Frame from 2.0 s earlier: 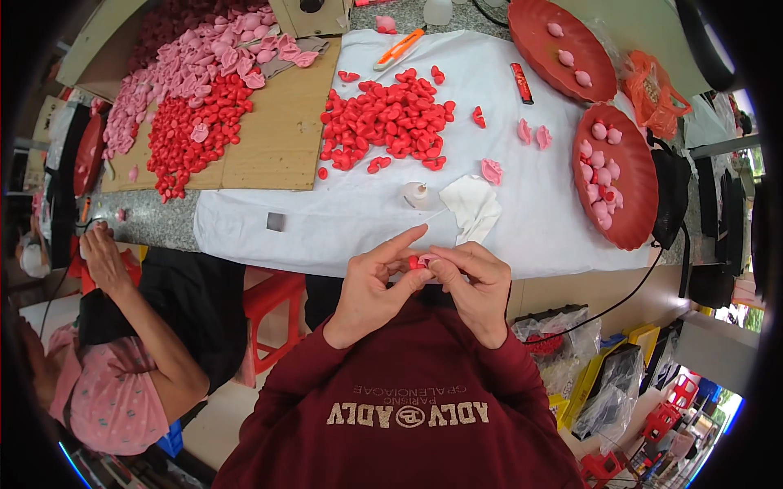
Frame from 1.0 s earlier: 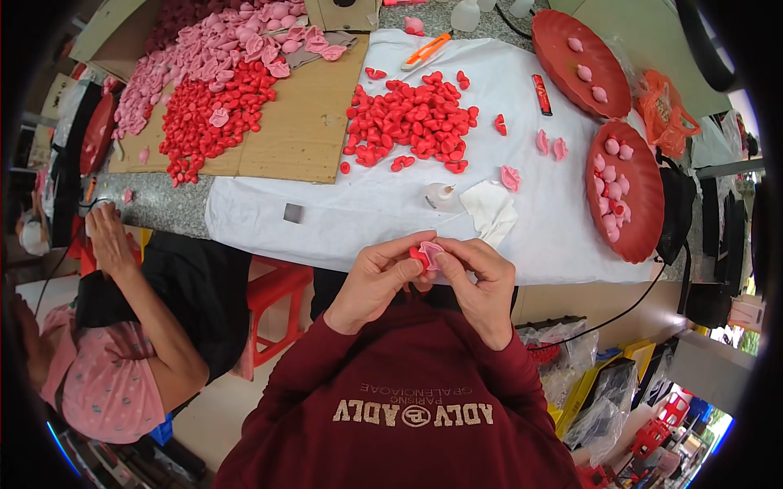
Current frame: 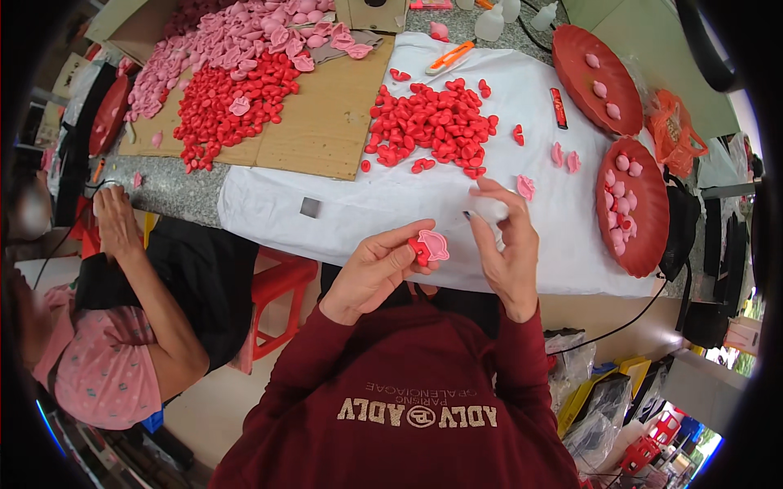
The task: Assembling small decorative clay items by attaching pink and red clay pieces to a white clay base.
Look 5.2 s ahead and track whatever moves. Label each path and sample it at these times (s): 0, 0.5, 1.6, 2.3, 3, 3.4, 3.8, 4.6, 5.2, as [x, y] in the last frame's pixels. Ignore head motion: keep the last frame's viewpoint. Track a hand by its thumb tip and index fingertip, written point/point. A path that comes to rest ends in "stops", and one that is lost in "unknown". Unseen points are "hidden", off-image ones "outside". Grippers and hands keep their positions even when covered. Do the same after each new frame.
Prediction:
pink toy half with red feet: [428, 247] [424, 247] [428, 253] [431, 254] [428, 253] [428, 253] [425, 252] [415, 237] [416, 236]
small plastic glue bottle: [488, 208] [511, 275] [501, 268] [504, 266] [504, 266] [503, 267] [502, 269] [499, 275] [495, 278]
left hand: [413, 246]/[433, 221] [405, 243]/[433, 226] [413, 248]/[438, 229] [417, 249]/[440, 231] [414, 249]/[436, 230] [413, 250]/[437, 231] [409, 249]/[432, 228] [397, 244]/[414, 213] [396, 242]/[416, 212]
right hand: [478, 220]/[489, 194] [495, 284]/[502, 255] [484, 276]/[491, 251] [488, 273]/[493, 248] unknown

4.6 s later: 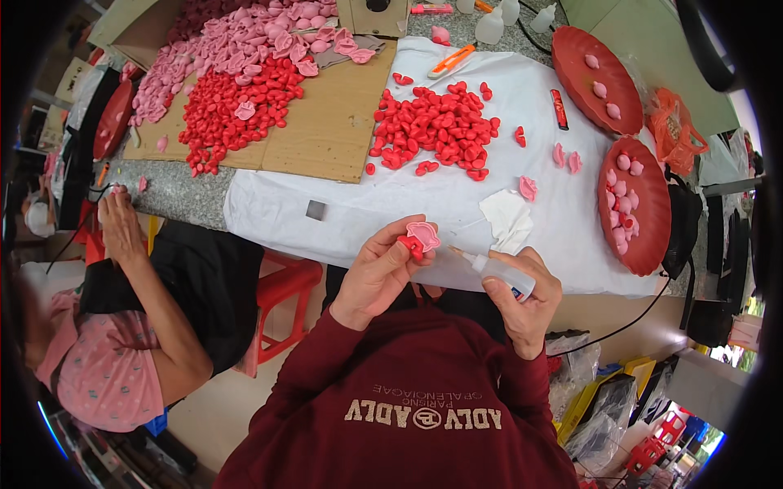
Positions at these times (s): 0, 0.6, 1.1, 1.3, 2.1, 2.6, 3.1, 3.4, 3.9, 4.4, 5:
pink toy half with red feet: [420, 238] [421, 237] [416, 237] [416, 237] [422, 255] [433, 259] [440, 258] [443, 259] [442, 262] [445, 266] [448, 268]
small plastic glue bottle: [503, 275] [499, 278] [506, 276] [506, 276] [467, 198] stops
rounded pink toy shell half: [527, 188] [527, 188] [527, 188] [527, 188] [527, 188] [540, 181] [542, 196] [464, 259] [456, 260] stops
left hand: [402, 245]/[419, 215] [401, 244]/[421, 214] [396, 242]/[417, 214] [394, 242]/[417, 216] [403, 250]/[430, 235] [414, 254]/[439, 242] [424, 254]/[448, 241] [435, 255]/[455, 241] [434, 257]/[453, 246] [439, 261]/[455, 249] [450, 272]/[455, 250]
right hand: [486, 281]/[497, 254] [479, 287]/[490, 258] [486, 285]/[498, 258] [486, 286]/[498, 257] [487, 208]/[501, 184] [546, 193]/[553, 176] [539, 211]/[542, 183] [469, 278]/[468, 242] [458, 280]/[458, 243] [462, 280]/[457, 246] [464, 270]/[460, 233]

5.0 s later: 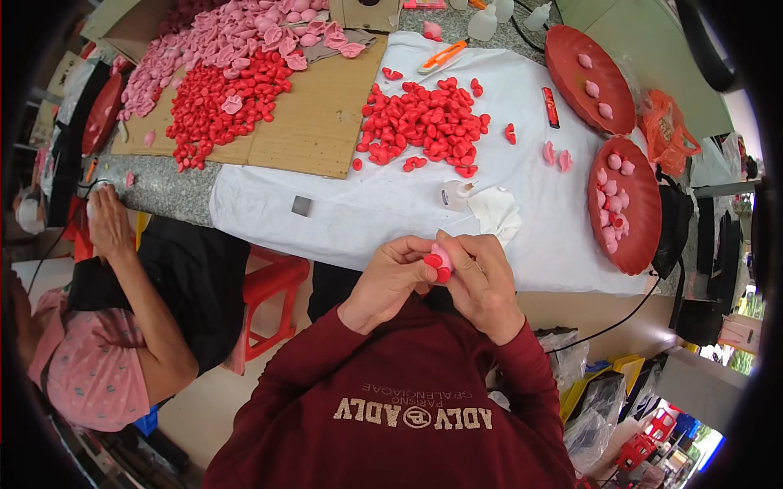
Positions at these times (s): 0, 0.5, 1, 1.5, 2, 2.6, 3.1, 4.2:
pink toy half with red feet: [436, 265] [450, 277] [437, 263] [447, 268] [455, 264] [478, 251] [464, 257] hidden
rounded pink toy shell half: [442, 256] [451, 267] [450, 256] [452, 256] [453, 256] [472, 254] [460, 257] hidden
left hand: [437, 269]/[443, 248] [438, 279]/[444, 261] [434, 269]/[435, 250] [439, 266]/[438, 252] [446, 272]/[443, 254] [472, 271]/[464, 239] [456, 270]/[452, 243] [416, 238]/[426, 231]
right hand: [452, 268]/[448, 230] [459, 278]/[456, 248] [442, 284]/[458, 251] [452, 275]/[464, 250] [449, 274]/[460, 244] [486, 257]/[465, 245] [477, 265]/[463, 241] [477, 207]/[493, 183]

